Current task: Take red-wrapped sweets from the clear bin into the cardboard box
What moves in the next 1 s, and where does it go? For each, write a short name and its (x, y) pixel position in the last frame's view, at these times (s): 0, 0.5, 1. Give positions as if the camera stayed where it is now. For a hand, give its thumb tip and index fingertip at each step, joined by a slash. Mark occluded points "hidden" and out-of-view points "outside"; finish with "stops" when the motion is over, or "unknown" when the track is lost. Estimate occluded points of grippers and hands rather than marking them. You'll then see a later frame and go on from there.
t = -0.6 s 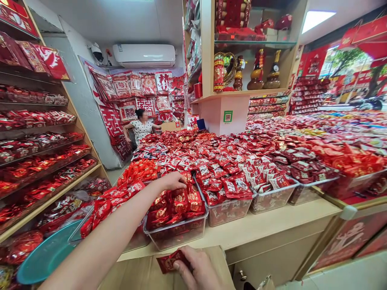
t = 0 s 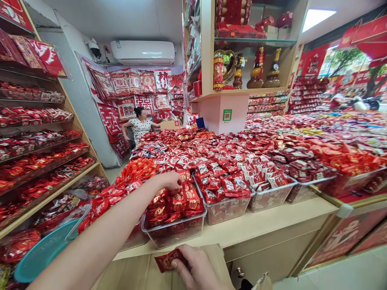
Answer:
red-wrapped sweet: (168, 260) (168, 261) (202, 182)
left hand: (182, 189)/(180, 189) (194, 198)/(189, 192) (195, 195)/(193, 195)
right hand: (176, 264)/(172, 262) (176, 261)/(170, 258) (209, 184)/(204, 183)

